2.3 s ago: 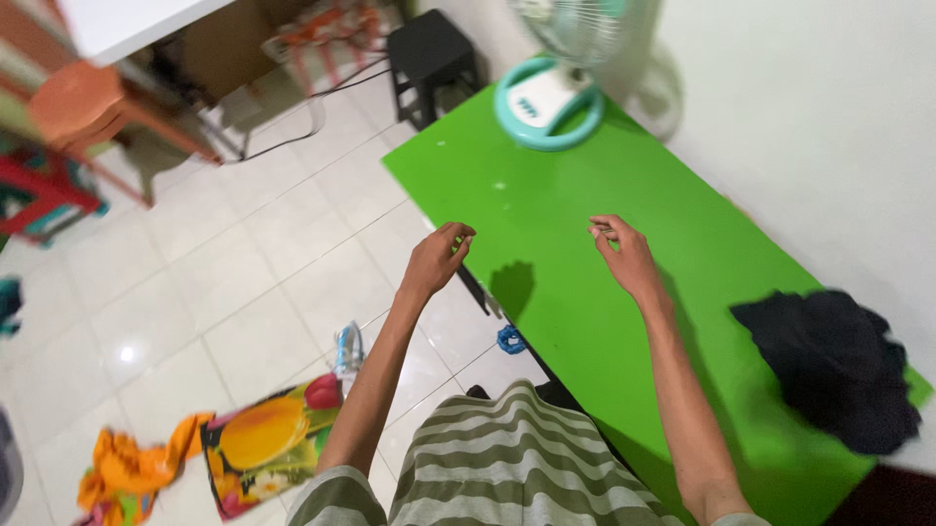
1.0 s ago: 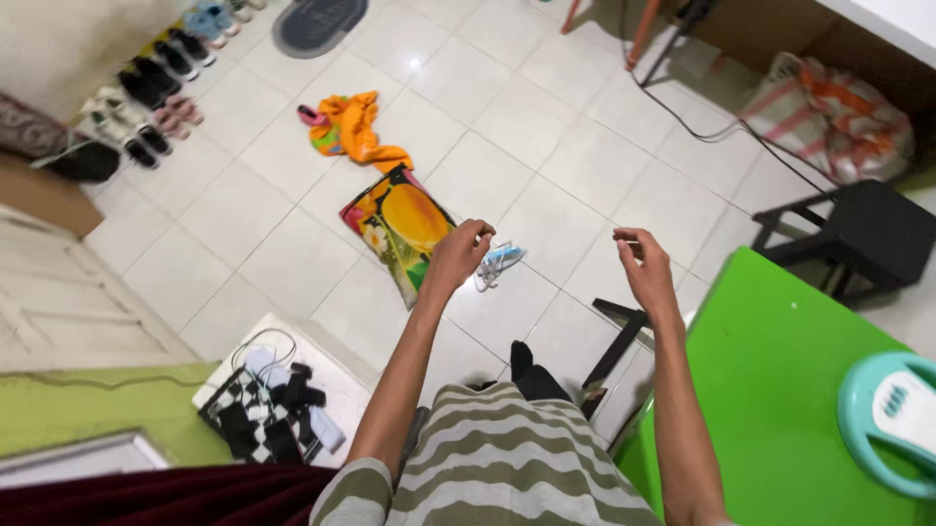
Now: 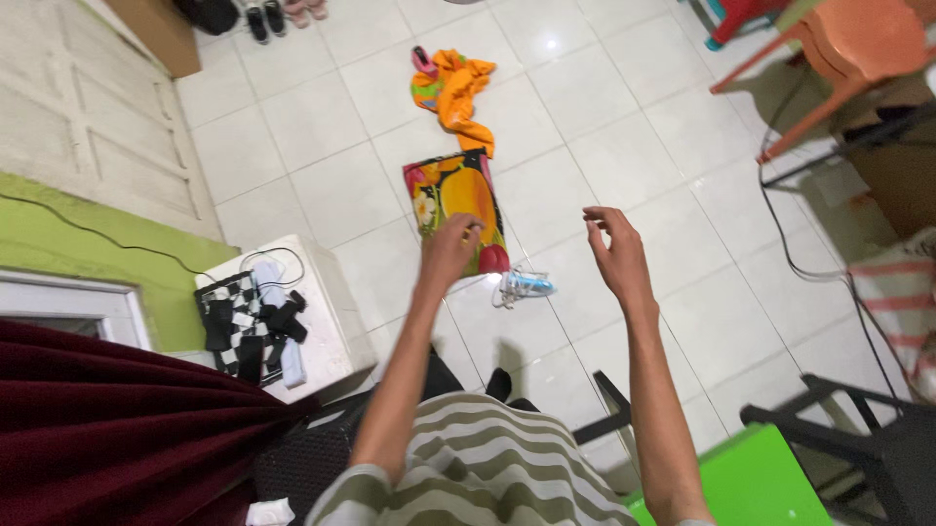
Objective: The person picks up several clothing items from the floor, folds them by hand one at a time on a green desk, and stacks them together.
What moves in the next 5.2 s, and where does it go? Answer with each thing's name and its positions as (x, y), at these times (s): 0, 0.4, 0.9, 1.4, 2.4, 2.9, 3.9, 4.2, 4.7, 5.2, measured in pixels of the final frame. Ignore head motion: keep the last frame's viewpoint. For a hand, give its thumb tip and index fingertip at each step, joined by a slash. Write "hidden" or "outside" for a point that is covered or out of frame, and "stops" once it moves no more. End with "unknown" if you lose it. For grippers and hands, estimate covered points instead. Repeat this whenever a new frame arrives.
left hand: (477, 228)/(479, 224) (437, 165)/(439, 164) (379, 83)/(381, 81) (361, 47)/(363, 48) outside outside outside outside outside outside
right hand: (588, 220)/(585, 208) (544, 157)/(541, 147) (483, 86)/(491, 70) (461, 63)/(462, 60) outside outside outside outside outside outside

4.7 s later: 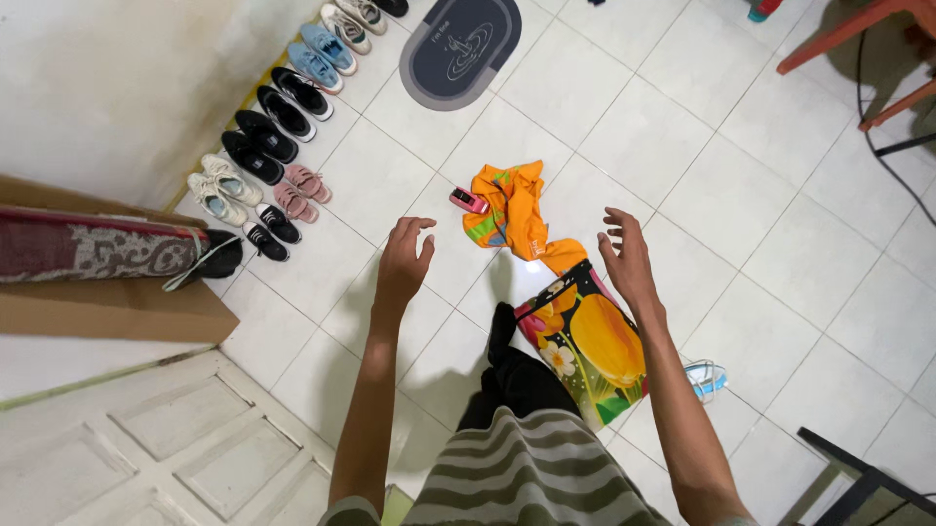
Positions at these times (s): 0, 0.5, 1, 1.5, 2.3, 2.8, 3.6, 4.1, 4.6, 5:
orange shirt with blue and green stripes: (513, 210) (513, 210) (513, 210) (526, 195) (546, 245) (603, 245) (674, 269) (712, 328) (720, 408) (751, 481)
left hand: (431, 241)/(432, 227) (434, 198)/(436, 182) (446, 209)/(449, 198) (446, 217)/(450, 212) (486, 258)/(483, 182) (588, 284)/(621, 216) (661, 272)/(687, 285) (776, 307)/(793, 317) (900, 452)/(894, 442) outside
right hand: (599, 238)/(607, 214) (546, 215)/(565, 197) (519, 232)/(522, 223) (527, 206)/(524, 202) (570, 213)/(575, 207) (639, 272)/(651, 264) (724, 341)/(826, 343) (822, 432)/(858, 431) outside outside

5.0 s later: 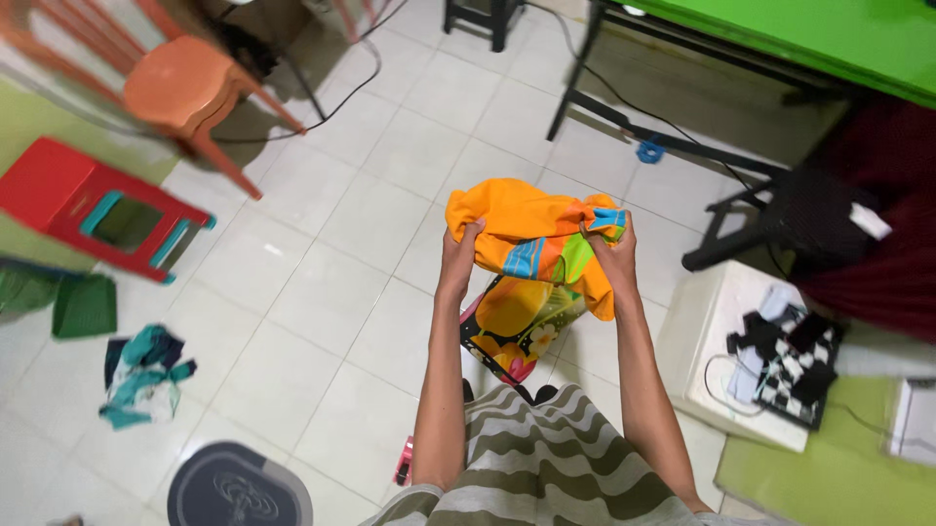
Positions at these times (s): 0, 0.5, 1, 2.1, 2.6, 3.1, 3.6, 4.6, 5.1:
orange shirt with blue and green stripes: (535, 237) (577, 171) (659, 152) outside outside outside outside outside outside
left hand: (479, 220)/(481, 211) (527, 180)/(531, 171) (596, 161)/(602, 152) (848, 134)/(845, 129) (881, 100)/(876, 98) (900, 51)/(890, 52) outside outside outside
right hand: (581, 225)/(597, 216) (623, 215)/(640, 213) (693, 226)/(707, 226) outside outside outside outside outside outside

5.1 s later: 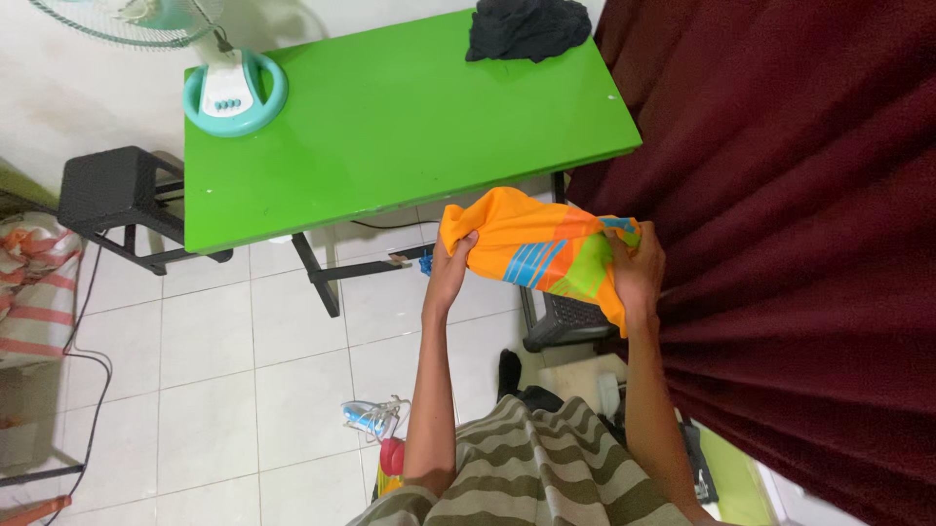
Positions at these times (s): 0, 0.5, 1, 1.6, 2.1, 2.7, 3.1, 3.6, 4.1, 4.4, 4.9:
orange shirt with blue and green stripes: (535, 245) (529, 165) (521, 121) (502, 63) (501, 42) outside outside (499, 7) (493, 14) (504, 33) (504, 33)
left hand: (471, 234)/(462, 216) (464, 128)/(455, 113) (457, 79)/(450, 61) (431, 15)/(421, 2) outside outside outside outside outside outside outside
right hand: (610, 231)/(624, 237) (588, 124)/(608, 132) (571, 69)/(594, 66) outside outside outside outside outside outside outside outside

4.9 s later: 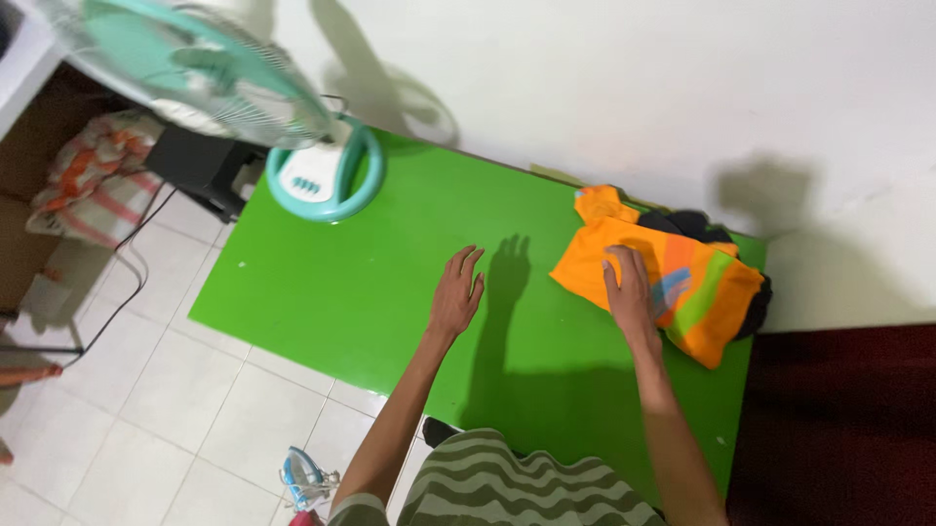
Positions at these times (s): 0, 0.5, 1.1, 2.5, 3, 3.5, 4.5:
left hand: (481, 276)/(478, 250) (327, 360)/(322, 344) outside/(141, 516) outside outside outside outside
right hand: (607, 265)/(614, 247) (484, 290)/(487, 284) (365, 330)/(367, 325) (210, 474)/(216, 464) outside outside outside

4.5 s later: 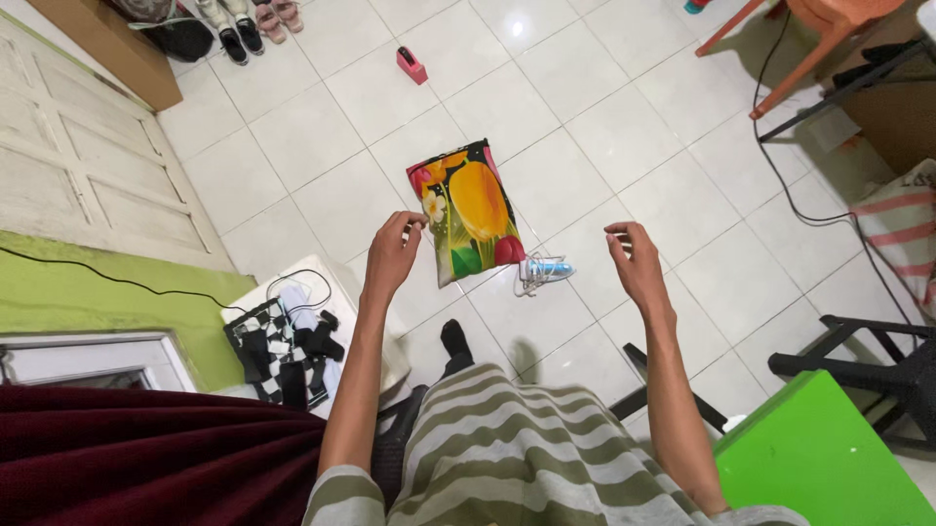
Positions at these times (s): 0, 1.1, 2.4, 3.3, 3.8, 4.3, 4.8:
left hand: (418, 225)/(424, 222) (436, 83)/(441, 83) outside outside outside outside outside
right hand: (610, 234)/(608, 228) (583, 109)/(584, 110) outside outside outside outside outside

